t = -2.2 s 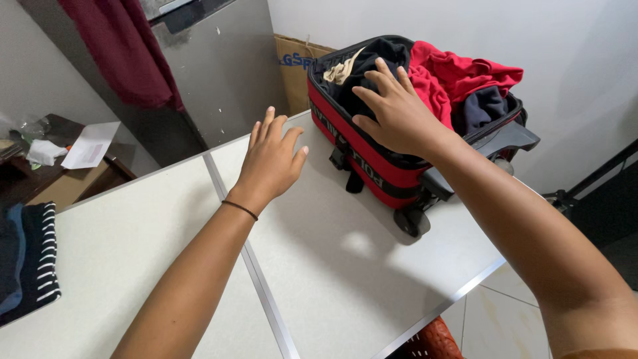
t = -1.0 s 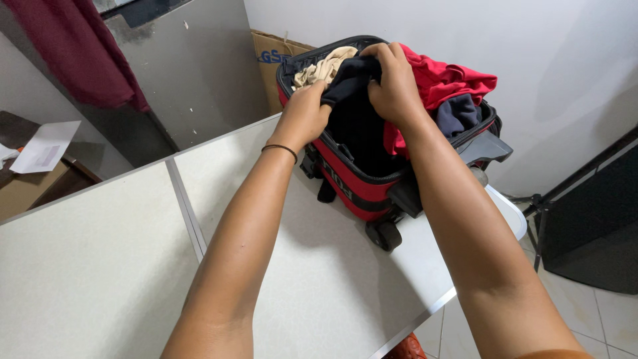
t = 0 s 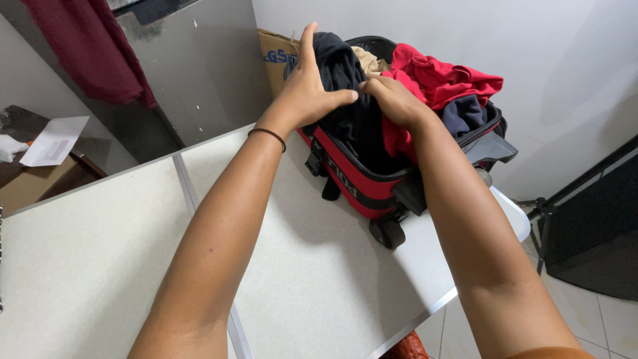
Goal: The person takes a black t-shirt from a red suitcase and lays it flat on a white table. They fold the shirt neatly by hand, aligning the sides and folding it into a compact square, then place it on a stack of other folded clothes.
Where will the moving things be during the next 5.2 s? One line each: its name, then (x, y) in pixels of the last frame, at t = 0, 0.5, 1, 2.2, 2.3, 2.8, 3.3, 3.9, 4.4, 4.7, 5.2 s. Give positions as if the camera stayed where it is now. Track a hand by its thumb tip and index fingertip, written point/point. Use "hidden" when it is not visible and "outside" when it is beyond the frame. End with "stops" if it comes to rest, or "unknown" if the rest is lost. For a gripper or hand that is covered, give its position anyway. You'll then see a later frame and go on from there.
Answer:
black t-shirt: (347, 95) (336, 82) (280, 61) (174, 234) (170, 233) (161, 249) (178, 246) (149, 252) (158, 250) (155, 256) (156, 271)
left hand: (351, 92)/(311, 20) (305, 49)/(289, 39) (219, 7)/outside (118, 272)/(98, 262) (119, 277)/(103, 268) (117, 293)/(103, 281) (74, 306)/(55, 287) (157, 296)/(161, 268) (140, 297)/(138, 305) (88, 305)/(89, 317) (64, 321)/(62, 347)
right hand: (366, 83)/(355, 89) (348, 115)/(355, 89) (343, 93)/(347, 72) (220, 200)/(215, 196) (222, 197)/(218, 196) (152, 234)/(153, 209) (220, 179)/(220, 176) (191, 183)/(196, 174) (212, 206)/(229, 192) (247, 220)/(230, 192) (265, 221)/(245, 205)

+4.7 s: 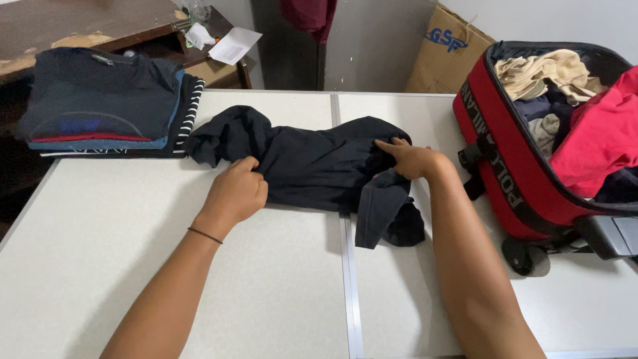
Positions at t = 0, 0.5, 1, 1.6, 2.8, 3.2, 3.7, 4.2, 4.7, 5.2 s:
black t-shirt: (317, 168) (317, 180) (312, 196) (305, 191) (309, 185) (309, 188) (311, 192) (313, 200) (316, 207) (317, 211)
left hand: (261, 181)/(255, 192) (241, 185)/(233, 203) (249, 163)/(231, 164) (218, 157)/(212, 142) (227, 171)/(228, 145) (236, 150)/(235, 135) (258, 177)/(248, 187) (264, 178)/(253, 149) (263, 177)/(256, 167) (261, 184)/(274, 179)
right hand: (386, 174)/(378, 142) (408, 182)/(390, 160) (324, 193)/(311, 155) (320, 181)/(338, 141) (333, 170)/(345, 135) (330, 179)/(359, 140) (332, 182)/(337, 154) (327, 180)/(335, 167) (329, 179)/(330, 171) (320, 183)/(311, 169)

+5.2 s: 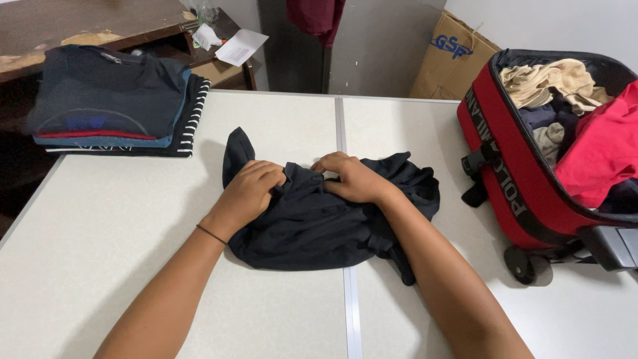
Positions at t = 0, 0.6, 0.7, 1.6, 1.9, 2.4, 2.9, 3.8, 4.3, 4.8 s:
black t-shirt: (321, 214) (317, 207) (316, 201) (313, 195) (302, 196) (290, 201) (292, 206) (303, 191) (290, 192) (288, 193)
left hand: (267, 186)/(280, 181) (255, 170)/(249, 159) (248, 166)/(243, 156) (279, 189)/(285, 171) (253, 183)/(253, 171) (214, 190)/(209, 189) (317, 159)/(330, 113) (322, 108)/(321, 108) (318, 146)/(308, 117) (311, 153)/(296, 132)
right hand: (325, 187)/(316, 172) (347, 152)/(355, 151) (345, 147)/(353, 146) (341, 189)/(345, 142) (349, 170)/(361, 142) (369, 171)/(396, 145) (377, 171)/(351, 142) (413, 109)/(409, 100) (347, 161)/(351, 143) (360, 151)/(375, 129)

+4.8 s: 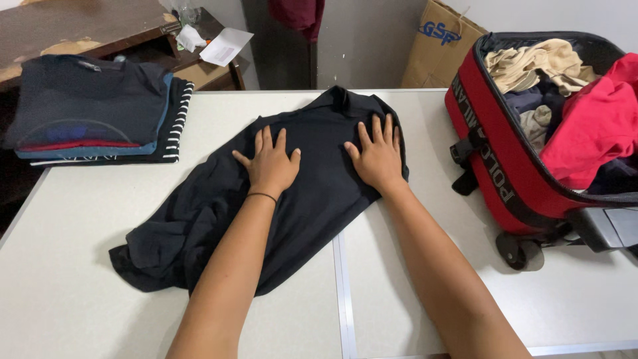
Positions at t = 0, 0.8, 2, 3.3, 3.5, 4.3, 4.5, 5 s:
black t-shirt: (277, 191) (265, 210) (271, 215) (271, 201) (265, 199) (262, 199) (261, 199) (268, 192)
left hand: (297, 150)/(282, 129) (283, 148)/(257, 132) (310, 146)/(314, 118) (337, 168)/(337, 145) (328, 152)/(323, 133) (306, 137)/(299, 122) (303, 135)/(296, 120) (296, 135)/(289, 120)
right hand: (347, 145)/(362, 122) (326, 165)/(336, 133) (336, 157)/(341, 131) (368, 144)/(397, 153) (357, 149)/(368, 152) (348, 151)/(353, 159) (352, 171)/(347, 164) (363, 130)/(357, 127)

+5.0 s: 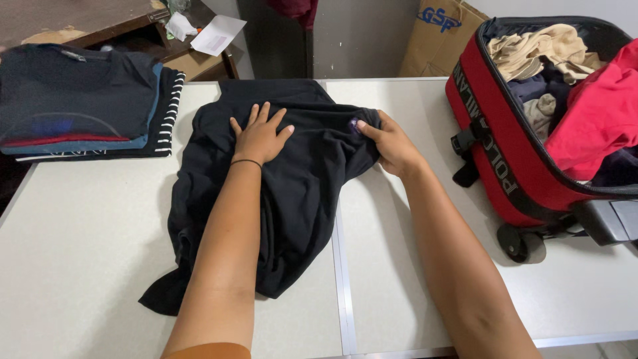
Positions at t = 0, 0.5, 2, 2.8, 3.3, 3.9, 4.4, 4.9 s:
black t-shirt: (263, 187) (261, 186) (256, 185) (264, 179) (270, 182) (276, 179) (275, 177) (280, 181)
left hand: (291, 127)/(283, 111) (311, 142)/(300, 130) (313, 160)/(309, 155) (284, 142)/(277, 151) (296, 158)/(283, 163) (297, 165)/(281, 163) (297, 163)/(283, 159) (302, 177)/(297, 161)
right hand: (360, 121)/(354, 119) (363, 185)/(368, 162) (330, 154)/(331, 118) (367, 117)/(365, 103) (359, 152)/(379, 152) (368, 164)/(390, 138) (345, 144)/(353, 126) (337, 171)/(341, 153)

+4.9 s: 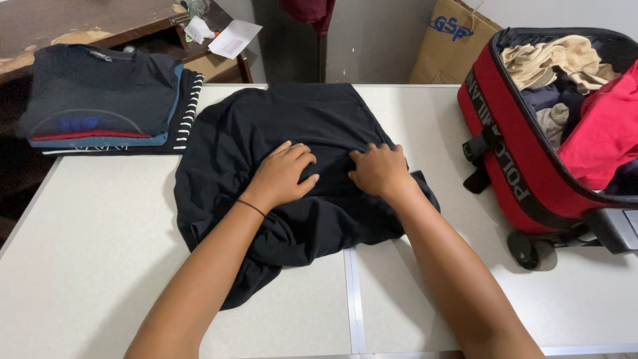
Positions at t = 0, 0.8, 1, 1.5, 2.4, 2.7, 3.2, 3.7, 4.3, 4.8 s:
black t-shirt: (294, 182) (306, 198) (311, 199) (326, 198) (317, 179) (317, 180) (324, 170) (324, 169) stops
left hand: (316, 178)/(311, 163) (244, 162)/(227, 152) (230, 172)/(188, 159) (220, 143)/(216, 147) (259, 103)/(251, 83) (284, 106)/(271, 89) (295, 83)/(290, 72) (261, 85)/(240, 82) (230, 58)/(228, 66) (243, 87)/(234, 69)
right hand: (350, 174)/(353, 156) (312, 146)/(318, 124) (330, 151)/(335, 128) (364, 158)/(368, 129) (368, 118)/(377, 99) (371, 106)/(381, 87) (379, 91)/(390, 74) (388, 93)/(391, 85) (387, 96)/(390, 87) (373, 98)/(375, 85)

